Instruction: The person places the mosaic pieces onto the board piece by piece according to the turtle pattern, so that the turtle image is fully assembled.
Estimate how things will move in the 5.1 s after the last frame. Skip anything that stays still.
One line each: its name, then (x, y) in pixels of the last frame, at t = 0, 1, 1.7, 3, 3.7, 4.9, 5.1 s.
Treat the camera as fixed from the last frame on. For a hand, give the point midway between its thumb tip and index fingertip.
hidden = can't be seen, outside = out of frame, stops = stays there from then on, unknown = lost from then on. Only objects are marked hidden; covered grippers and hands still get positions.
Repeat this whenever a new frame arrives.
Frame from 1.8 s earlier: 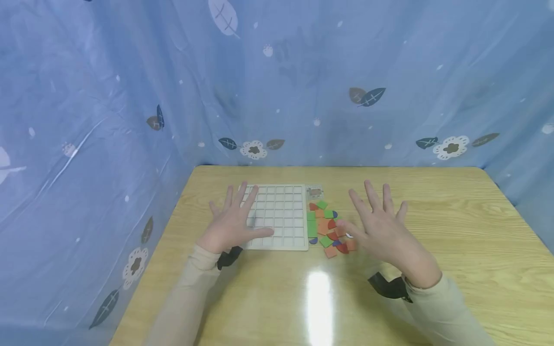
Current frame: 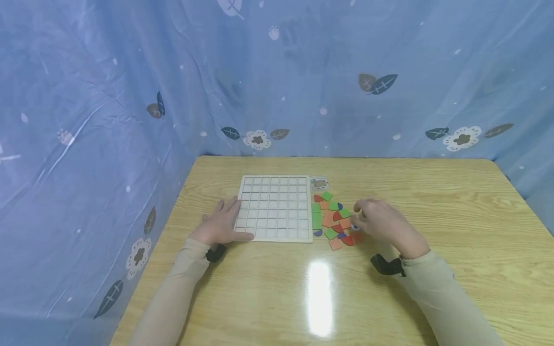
white eye tile: (355, 227) (354, 224) (355, 222) (313, 191) (274, 188) (245, 187) (246, 187)
right hand: (356, 217) (354, 226) (354, 226) (311, 193) (274, 190) (245, 189) (245, 189)

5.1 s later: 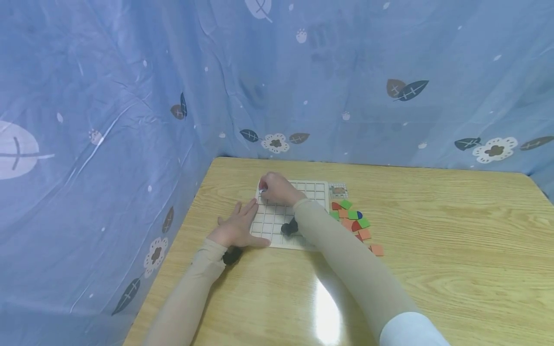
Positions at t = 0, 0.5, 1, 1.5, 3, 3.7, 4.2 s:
right hand: (262, 193) (262, 192) (265, 189) (297, 186) (336, 209) (339, 212) (327, 202)

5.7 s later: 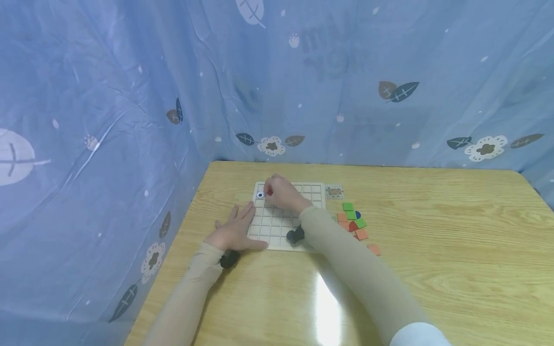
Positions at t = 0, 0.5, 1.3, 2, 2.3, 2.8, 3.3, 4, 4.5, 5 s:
right hand: (268, 196) (267, 195) (269, 198) (288, 194) (304, 193) (331, 190) (347, 193) (349, 202) (343, 206) (345, 209)

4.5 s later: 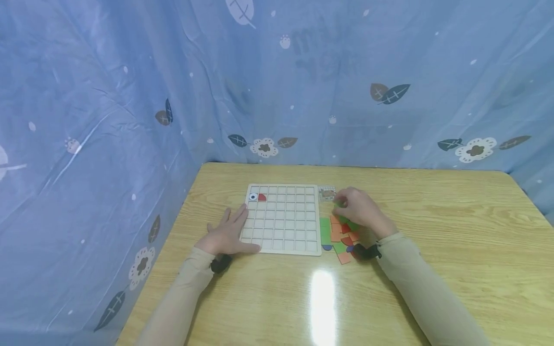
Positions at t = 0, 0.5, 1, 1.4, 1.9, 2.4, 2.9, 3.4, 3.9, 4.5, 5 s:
green square tile: (338, 207) (341, 206) (341, 206) (338, 206) (299, 199) (268, 197) (252, 205) stops
right hand: (336, 208) (338, 210) (340, 209) (335, 209) (297, 200) (265, 198) (252, 206) (249, 208) (252, 209) (263, 207) (296, 207)

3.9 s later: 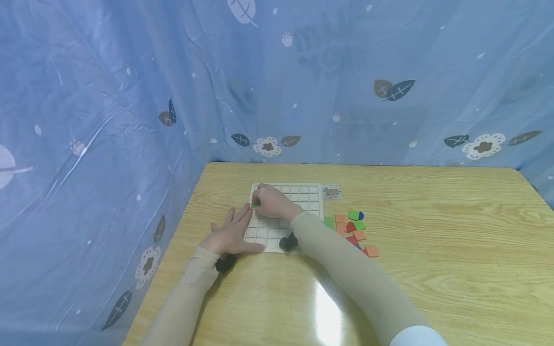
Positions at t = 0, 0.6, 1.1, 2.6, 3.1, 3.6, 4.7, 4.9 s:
green square tile: (354, 214) (354, 214) (354, 214) (354, 213) (354, 214) (348, 212) (284, 204) (275, 204)
right hand: (256, 208) (266, 206) (300, 206) (351, 216) (352, 218) (344, 216) (281, 207) (271, 208)

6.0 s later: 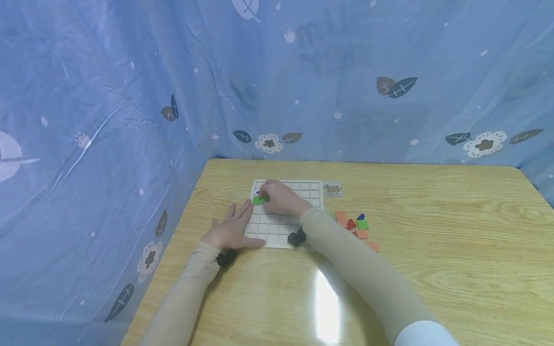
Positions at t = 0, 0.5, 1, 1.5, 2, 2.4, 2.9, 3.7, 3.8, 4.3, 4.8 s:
green square tile: (345, 242) (345, 242) (345, 242) (345, 242) (345, 242) (345, 242) (344, 243) (343, 243) (343, 243) (345, 240) (333, 230)
right hand: (263, 202) (265, 202) (275, 197) (293, 202) (317, 204) (328, 209) (340, 229) (341, 246) (341, 246) (343, 244) (331, 232)

